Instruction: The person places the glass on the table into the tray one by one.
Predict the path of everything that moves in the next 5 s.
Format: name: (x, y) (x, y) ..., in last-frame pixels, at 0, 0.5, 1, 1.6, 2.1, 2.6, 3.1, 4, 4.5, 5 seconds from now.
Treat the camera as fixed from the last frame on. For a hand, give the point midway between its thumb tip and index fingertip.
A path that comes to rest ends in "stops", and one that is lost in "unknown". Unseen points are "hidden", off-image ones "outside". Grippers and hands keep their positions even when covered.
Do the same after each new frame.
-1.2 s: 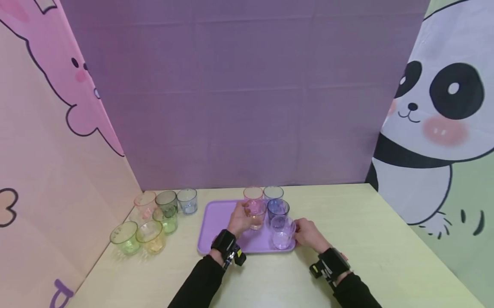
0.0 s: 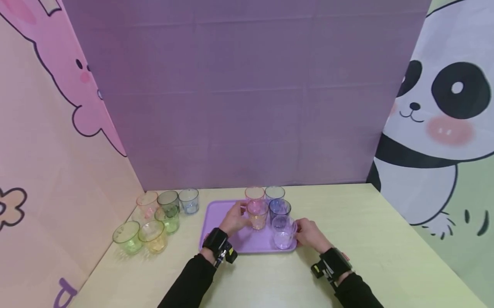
light blue glass: (189, 202) (189, 202) (189, 202) (189, 202) (189, 202) (195, 196) (195, 196) (200, 191) (208, 194) (218, 201)
left hand: (251, 214) (239, 208) (229, 203) (205, 191) (196, 194) (192, 194) (190, 194) (201, 191) (209, 191) (221, 195)

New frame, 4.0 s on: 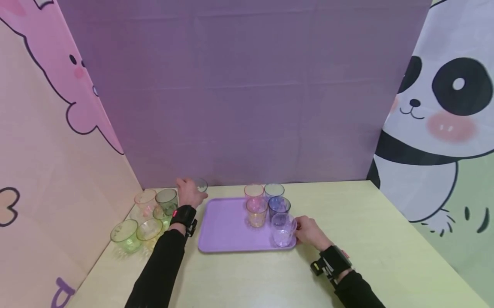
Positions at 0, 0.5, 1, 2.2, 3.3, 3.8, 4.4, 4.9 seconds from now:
light blue glass: (199, 190) (207, 193) (217, 200) (245, 222) (258, 231) stops
left hand: (200, 189) (208, 189) (220, 193) (251, 219) (260, 226) (259, 229) (242, 226) (221, 217)

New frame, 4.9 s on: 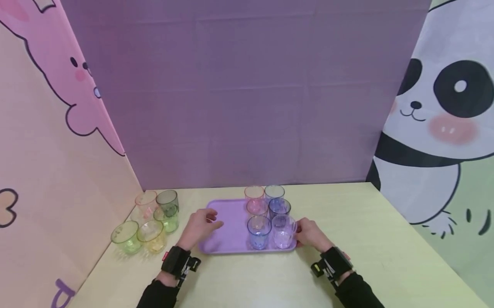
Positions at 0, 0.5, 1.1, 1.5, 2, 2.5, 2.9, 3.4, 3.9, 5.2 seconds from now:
yellow glass: (152, 237) (152, 237) (152, 237) (155, 237) (155, 235) (172, 215) (193, 207) (210, 204) (220, 201) (231, 200)
left hand: (222, 219) (192, 214) (163, 221) (158, 232) (161, 225) (177, 205) (195, 197) (213, 194) (225, 193) (235, 194)

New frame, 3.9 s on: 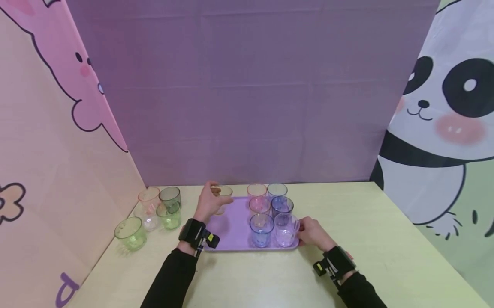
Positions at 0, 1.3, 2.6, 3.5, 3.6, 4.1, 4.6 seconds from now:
yellow glass: (222, 199) (234, 198) stops
left hand: (227, 191) (237, 191) (238, 192) (237, 194) (234, 195) (224, 194) (212, 198)

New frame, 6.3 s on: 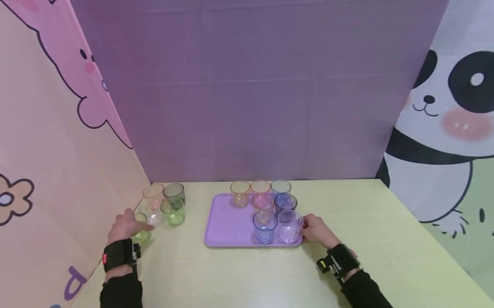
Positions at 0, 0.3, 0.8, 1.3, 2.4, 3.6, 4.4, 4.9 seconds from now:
light green glass: (140, 231) (140, 230) (139, 230) (137, 214) (174, 197) (227, 205) (239, 209) (240, 210)
left hand: (144, 219) (141, 224) (140, 221) (135, 207) (177, 189) (232, 198) (241, 202) (241, 205)

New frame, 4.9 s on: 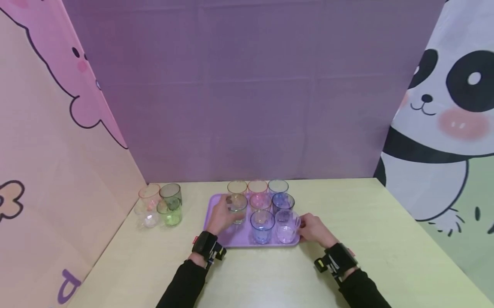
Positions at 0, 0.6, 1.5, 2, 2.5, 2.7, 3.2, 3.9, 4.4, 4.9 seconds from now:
clear colorless glass: (147, 213) (147, 213) (147, 213) (147, 213) (147, 213) (147, 213) (146, 213) (146, 213) (141, 210) (144, 198)
left hand: (238, 205) (239, 204) (218, 196) (189, 189) (162, 192) (154, 196) (153, 207) (146, 210) (142, 201) (147, 192)

